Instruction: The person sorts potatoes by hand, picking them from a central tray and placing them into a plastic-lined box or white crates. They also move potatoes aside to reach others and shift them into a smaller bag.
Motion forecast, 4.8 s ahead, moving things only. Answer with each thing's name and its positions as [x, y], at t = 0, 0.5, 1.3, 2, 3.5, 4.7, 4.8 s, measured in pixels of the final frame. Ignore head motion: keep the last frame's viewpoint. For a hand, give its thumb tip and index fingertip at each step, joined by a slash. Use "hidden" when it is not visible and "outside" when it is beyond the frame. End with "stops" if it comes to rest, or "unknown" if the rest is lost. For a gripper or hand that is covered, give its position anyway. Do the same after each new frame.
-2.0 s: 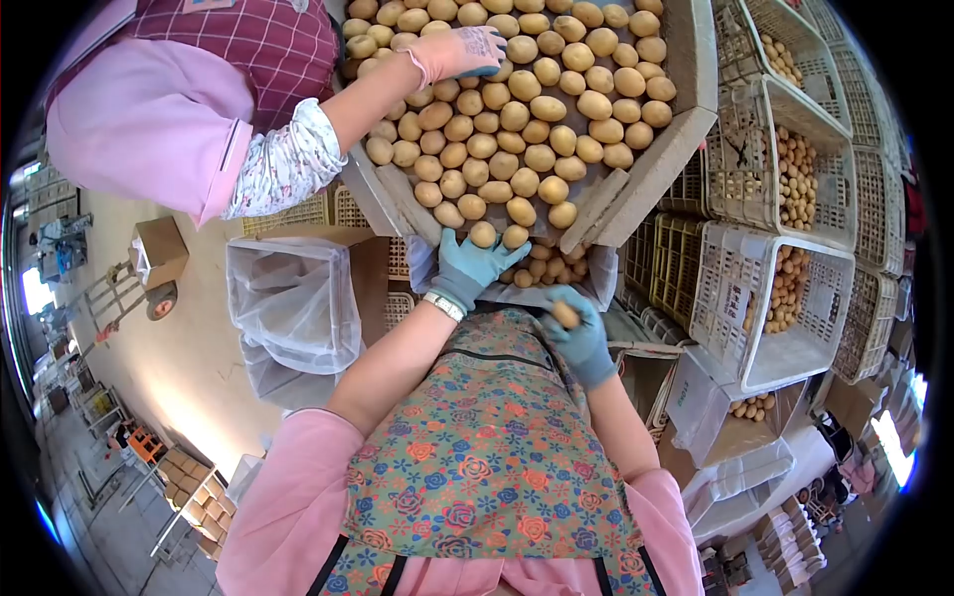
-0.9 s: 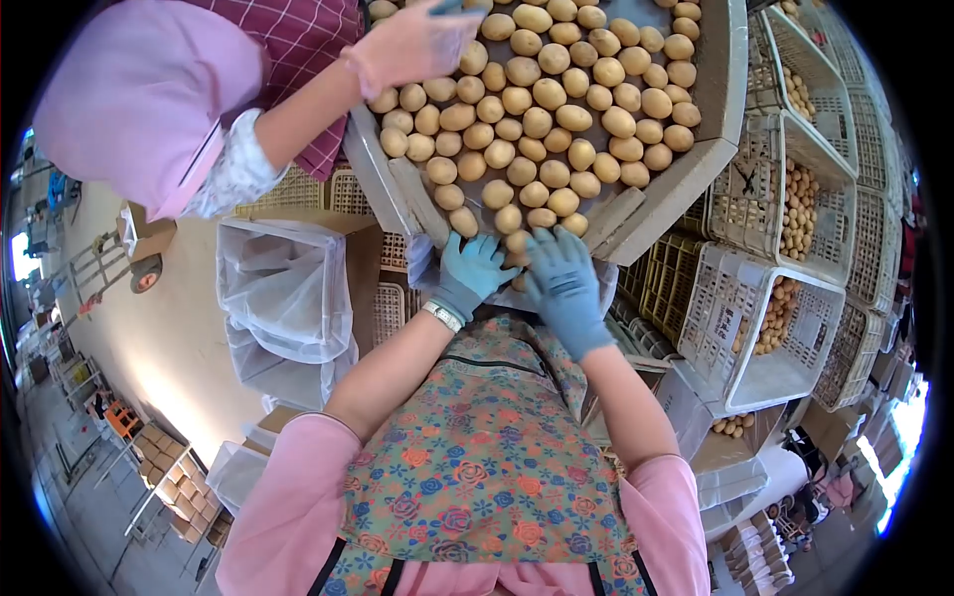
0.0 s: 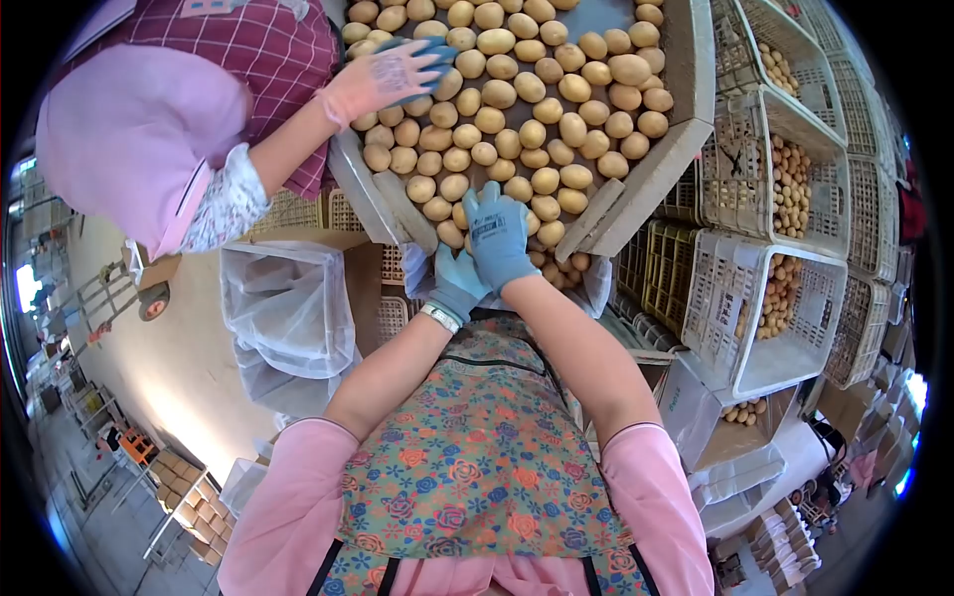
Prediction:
left hand: [447, 230]/[483, 214] [446, 223]/[494, 210] [516, 257]/[500, 222] [515, 255]/[498, 218] [441, 234]/[478, 221] [448, 231]/[480, 218] [457, 237]/[481, 221]
right hand: [484, 227]/[478, 201] [728, 287]/[742, 275] [734, 291]/[745, 295] [513, 211]/[517, 171] [488, 221]/[475, 206] [425, 225]/[409, 197] [428, 227]/[415, 201]

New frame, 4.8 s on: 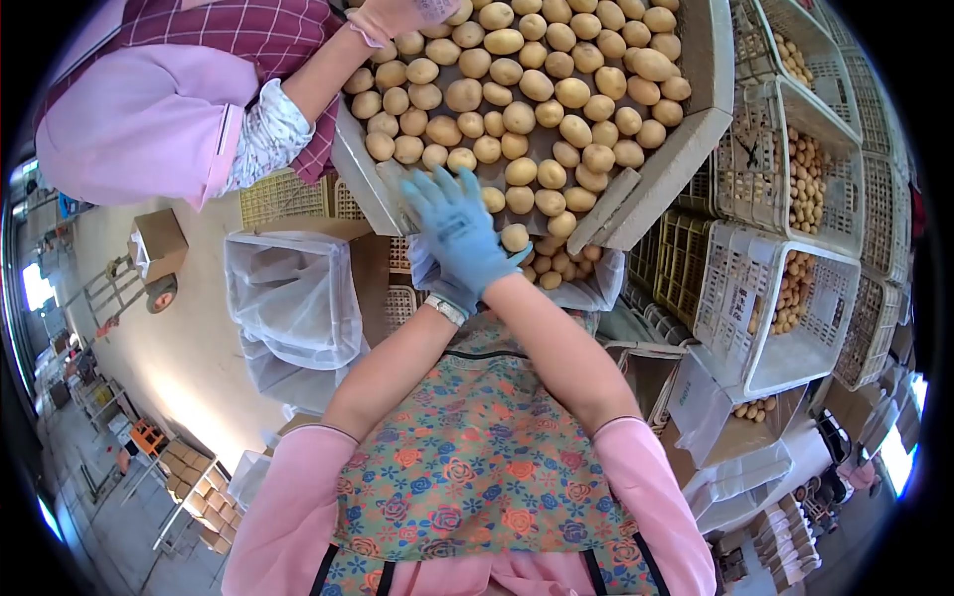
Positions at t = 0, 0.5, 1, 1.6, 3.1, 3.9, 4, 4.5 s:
oval potato: hidden hidden [507, 215] [488, 244] hidden hidden hidden hidden
left hand: [465, 227]/[491, 210] [456, 219]/[495, 206] [457, 221]/[498, 209] [455, 230]/[502, 220] [502, 257]/[497, 224] [522, 236]/[509, 201] [476, 224]/[498, 203] [531, 184]/[524, 158]
right hand: [434, 219]/[420, 191] [505, 243]/[500, 209] [499, 240]/[503, 218] [484, 264]/[488, 222] [497, 268]/[487, 233] [498, 321]/[492, 296] [487, 306]/[481, 279] [492, 252]/[479, 221]

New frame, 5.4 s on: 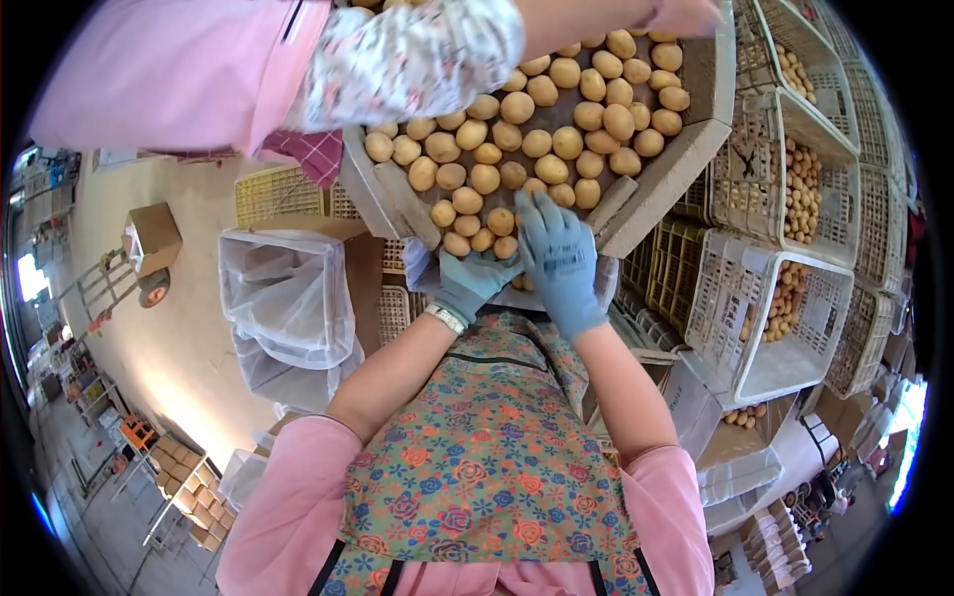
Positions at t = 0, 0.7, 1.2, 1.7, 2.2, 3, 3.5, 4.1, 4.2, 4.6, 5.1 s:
left hand: [496, 239]/[506, 214] [460, 234]/[493, 229] [463, 218]/[500, 206] [468, 227]/[503, 212] [457, 223]/[494, 214] [509, 256]/[490, 219] [499, 248]/[506, 221] [464, 227]/[502, 200] [461, 220]/[502, 208] [455, 218]/[500, 209] [532, 267]/[496, 210]
right hand: [520, 235]/[523, 201] [540, 306]/[545, 289] [538, 257]/[544, 230] [596, 354]/[605, 338] [532, 273]/[543, 265] [422, 219]/[415, 188] [554, 167]/[576, 135] [529, 210]/[528, 181] [532, 179]/[528, 152] [525, 170]/[517, 151] [596, 362]/[600, 350]

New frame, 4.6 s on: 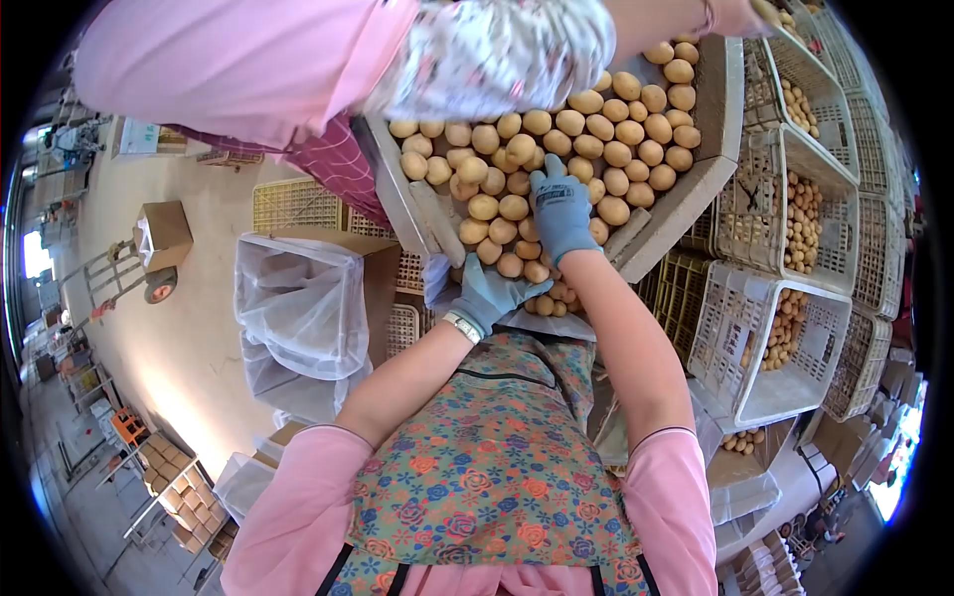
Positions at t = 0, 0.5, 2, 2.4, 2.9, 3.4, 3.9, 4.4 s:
round potato: hidden hidden [445, 193] [518, 277] [546, 353] [597, 375] [621, 407] [670, 416]
left hand: [479, 240]/[521, 234] [549, 290]/[519, 234] [492, 246]/[519, 243] [489, 245]/[519, 249] [476, 236]/[510, 236] [482, 230]/[513, 229] stops
right hand: [548, 198]/[541, 180] [604, 385]/[608, 373] [456, 223]/[451, 205] [564, 266]/[519, 247] [548, 382]/[541, 306] [638, 370]/[599, 328] [639, 405]/[625, 380] [686, 413]/[681, 393]

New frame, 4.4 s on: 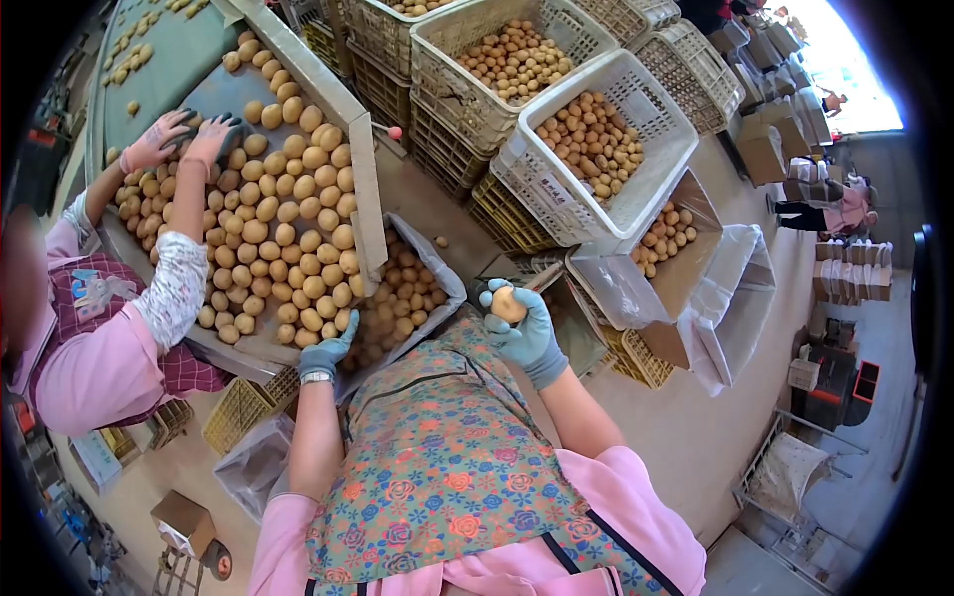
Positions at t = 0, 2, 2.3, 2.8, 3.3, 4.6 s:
left hand: [309, 323]/[330, 309] [347, 341]/[337, 326] [314, 301]/[302, 290] [288, 269]/[287, 262] [324, 325]/[316, 308] [318, 320]/[315, 303]
right hand: [519, 287]/[494, 282] [349, 334]/[329, 323] [302, 318]/[291, 289] [358, 383]/[334, 370] [330, 311]/[308, 311] [480, 313]/[467, 306]

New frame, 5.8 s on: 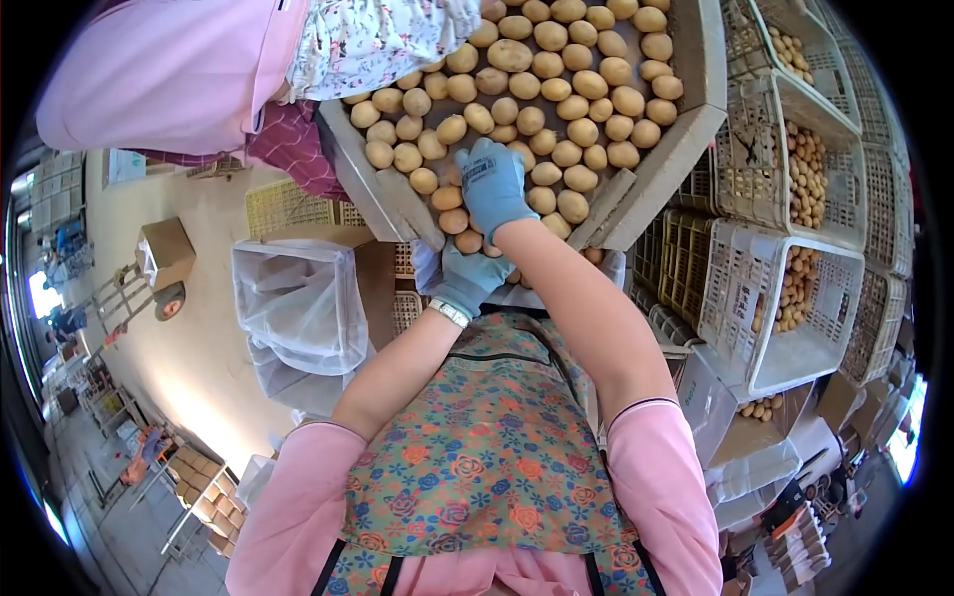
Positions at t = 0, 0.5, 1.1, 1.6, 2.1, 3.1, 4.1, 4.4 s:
oval potato: hidden hidden [532, 187] [838, 132] hidden hidden hidden hidden
left hand: [504, 240]/[496, 212] [501, 245]/[490, 217] [479, 215]/[504, 198] [496, 222]/[509, 201] [455, 232]/[481, 218] [516, 263]/[511, 221] [455, 230]/[486, 211] [531, 256]/[509, 209]
right hand: [478, 177]/[470, 163] [656, 159]/[668, 140] [536, 194]/[533, 172] [725, 182]/[699, 140] [518, 203]/[518, 194] [506, 278]/[516, 251] [489, 255]/[482, 227] [569, 193]/[571, 169]

